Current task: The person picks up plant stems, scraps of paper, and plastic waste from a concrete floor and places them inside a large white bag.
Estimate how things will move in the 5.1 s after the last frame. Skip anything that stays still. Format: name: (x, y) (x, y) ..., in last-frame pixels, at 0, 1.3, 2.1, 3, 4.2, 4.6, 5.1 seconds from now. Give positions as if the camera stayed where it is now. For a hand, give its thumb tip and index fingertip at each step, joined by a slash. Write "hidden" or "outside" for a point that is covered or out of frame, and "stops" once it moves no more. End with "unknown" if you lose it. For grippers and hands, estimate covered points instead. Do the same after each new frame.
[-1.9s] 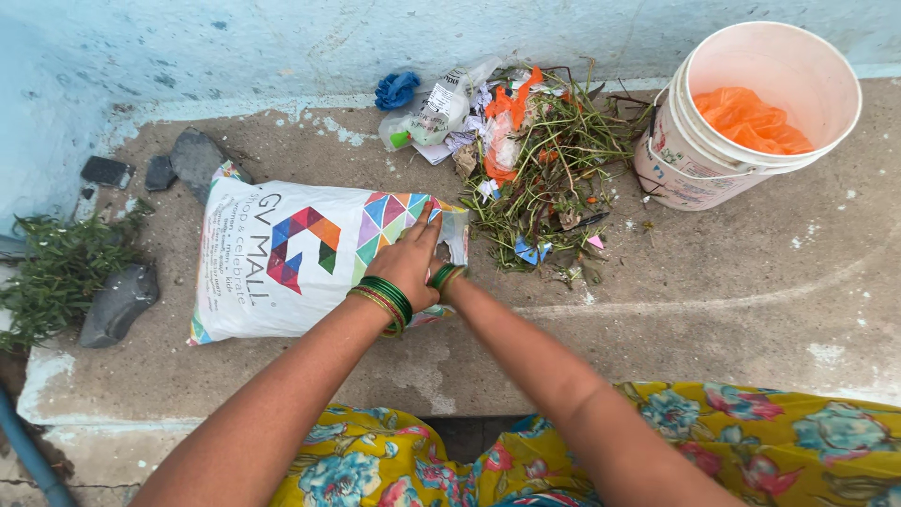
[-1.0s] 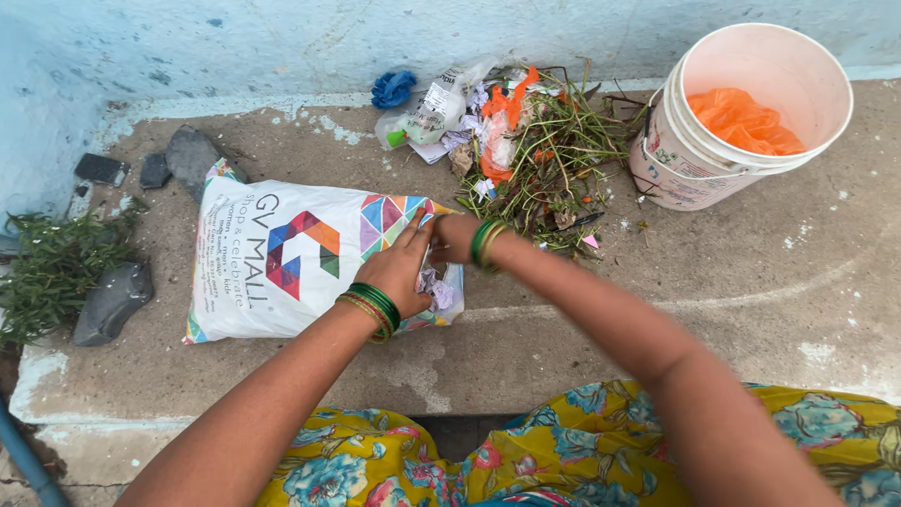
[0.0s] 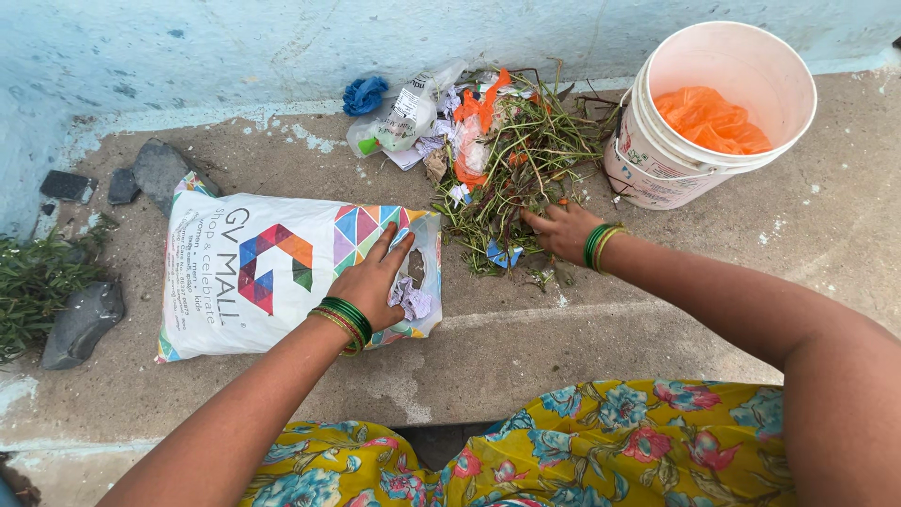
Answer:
crumpled beige scrap: (536, 220) (474, 250) (480, 245) hidden hidden hidden hidden
left hand: (398, 318)/(411, 232) (487, 264)/(479, 218) (474, 250)/(478, 213) (424, 277)/(440, 244) (409, 320)/(418, 268) (418, 313)/(421, 271) (450, 277)/(457, 238)
right hand: (558, 246)/(542, 238) (495, 263)/(497, 248) (488, 265)/(487, 233) (549, 281)/(543, 258) (544, 277)/(517, 270) (529, 259)/(495, 243) (466, 201)/(474, 170)

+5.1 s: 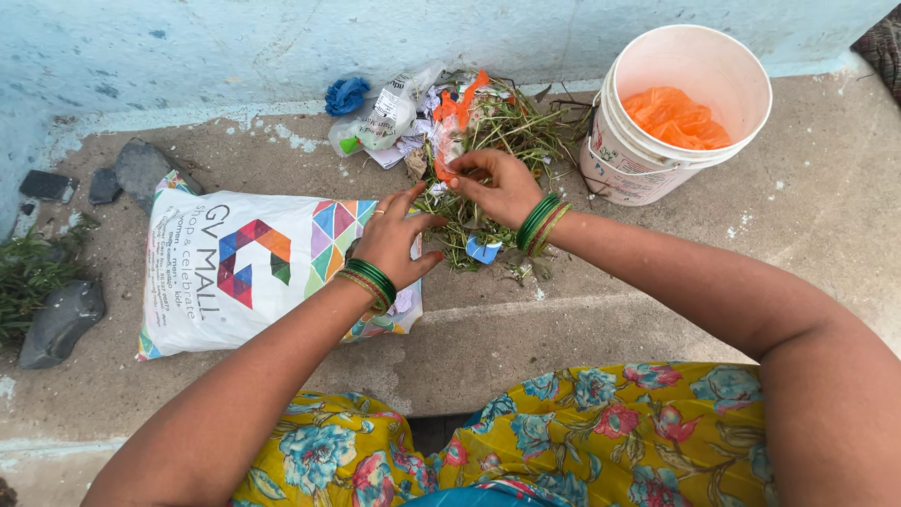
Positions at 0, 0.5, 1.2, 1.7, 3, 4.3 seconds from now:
long brown twig: hidden (429, 172) (456, 127) (440, 131) (460, 206) (428, 240)
left hand: (438, 258)/(445, 221) (451, 218)/(426, 146) (408, 198)/(399, 171) (455, 188)/(472, 192) (447, 251)/(447, 206) (368, 260)/(378, 214)
right hand: (453, 185)/(460, 157) (464, 173)/(466, 103) (509, 117)/(510, 138) (472, 150)/(463, 163) (487, 223)/(474, 200) (472, 249)/(462, 242)

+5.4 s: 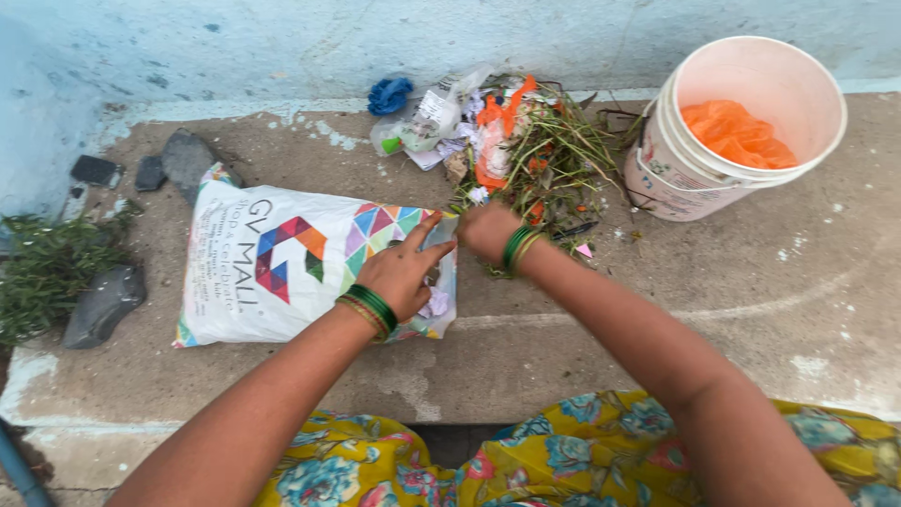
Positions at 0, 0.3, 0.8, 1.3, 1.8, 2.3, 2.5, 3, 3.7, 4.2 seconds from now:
white GV Mall plastic bag: (314, 266) (320, 267) (315, 278) (315, 277) (309, 280) stops
pale green plant stem: hidden hidden hidden hidden hidden hidden hidden hidden (535, 255) (447, 263)
left hand: (418, 290)/(453, 242) (421, 290)/(452, 260) (433, 288)/(459, 256) (393, 274)/(413, 253) (398, 295)/(413, 252) (384, 293)/(405, 227) (389, 297)/(410, 232) (386, 306)/(409, 239) (415, 309)/(428, 236) (456, 245)/(460, 225)
right hand: (477, 240)/(474, 237) (549, 207)/(531, 179) (542, 174)/(535, 169) (519, 169)/(525, 172) (519, 203)/(512, 191) (499, 227)/(499, 226) (445, 299)/(417, 265) (516, 237)/(506, 234) (534, 170)/(518, 168) (463, 213)/(452, 203)

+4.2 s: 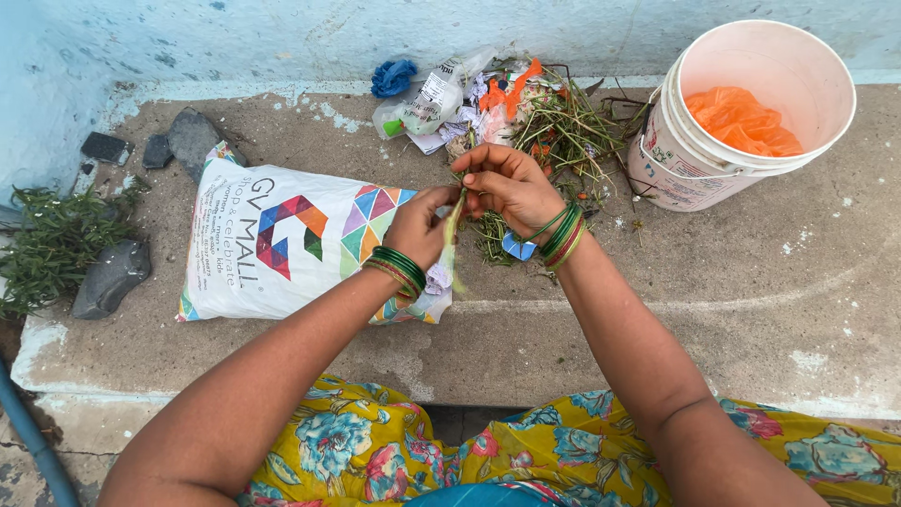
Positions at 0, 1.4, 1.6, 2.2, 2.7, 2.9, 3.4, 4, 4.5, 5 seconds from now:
pale green plant stem: (452, 230) (483, 167) (482, 166) hidden hidden hidden hidden hidden hidden hidden
left hand: (462, 212)/(466, 194) (481, 190)/(489, 175) (472, 185)/(485, 168) (456, 234)/(466, 208) (427, 259)/(421, 200) (426, 260)/(421, 199) (426, 264)/(425, 213) (420, 271)/(423, 211) (390, 263)/(413, 203) (389, 262)/(416, 205)
right hand: (469, 178)/(459, 168) (498, 160)/(482, 172) (490, 166)/(476, 176) (596, 103)/(584, 117) (527, 209)/(532, 214) (445, 237)/(450, 235) (445, 221)/(453, 211) (574, 153)/(571, 147) (521, 191)/(514, 181) (443, 283)/(446, 267)

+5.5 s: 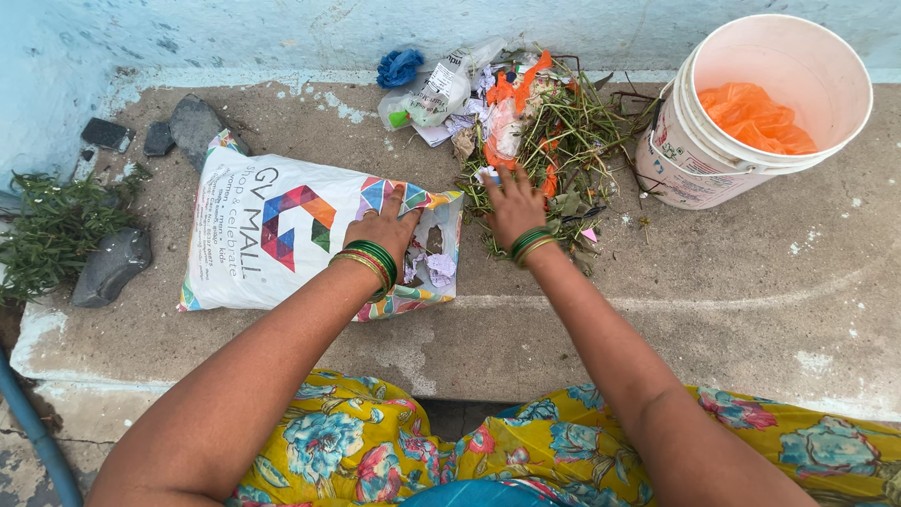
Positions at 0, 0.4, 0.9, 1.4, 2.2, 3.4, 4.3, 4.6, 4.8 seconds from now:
left hand: (393, 280)/(418, 207) (394, 286)/(419, 208) (392, 264)/(415, 198) (398, 241)/(411, 192) (410, 269)/(424, 190) (397, 253)/(404, 199) (388, 261)/(409, 182) stops
right hand: (487, 212)/(486, 175) (516, 216)/(515, 200) (565, 153)/(570, 141) (417, 240)/(415, 231) (371, 258)/(372, 238) (558, 203)/(562, 177) (531, 176)/(518, 160) (494, 219)/(488, 214) (425, 245)/(408, 211)

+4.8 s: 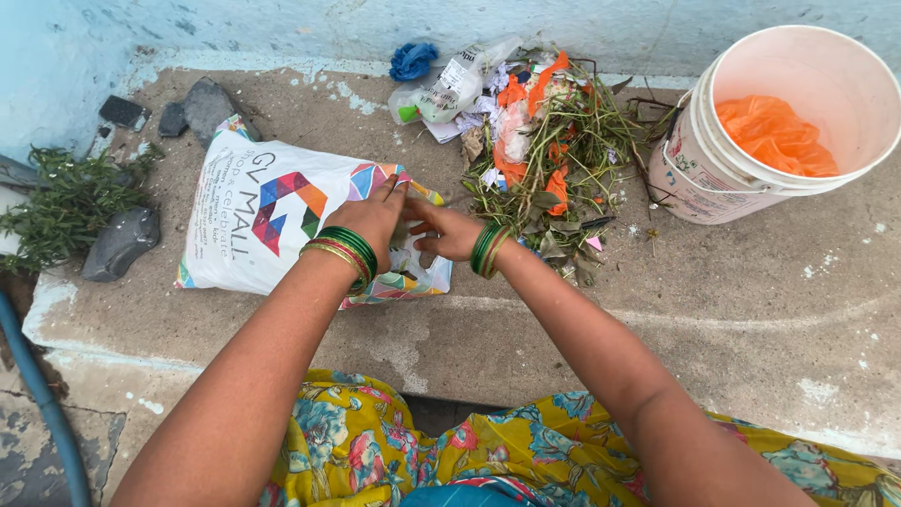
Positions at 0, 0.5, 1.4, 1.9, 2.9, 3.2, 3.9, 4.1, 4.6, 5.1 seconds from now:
short dark plant stem: hidden (460, 207) (475, 177) (436, 163) hidden hidden hidden hidden hidden hidden
left hand: (376, 263)/(401, 180) (379, 263)/(404, 184) (402, 226)/(409, 188) (410, 156)/(414, 167) (388, 249)/(406, 197) (394, 249)/(411, 188) (382, 259)/(402, 193) (385, 268)/(405, 199) (392, 277)/(417, 207) (397, 273)/(412, 191)
right hand: (415, 245)/(401, 209) (535, 207)/(512, 184) (501, 173)/(500, 162) (432, 190)/(446, 152) (427, 227)/(422, 220) (376, 240)/(381, 229) (416, 244)/(410, 235) (502, 205)/(508, 202) (466, 215)/(462, 182) (507, 189)/(512, 173)

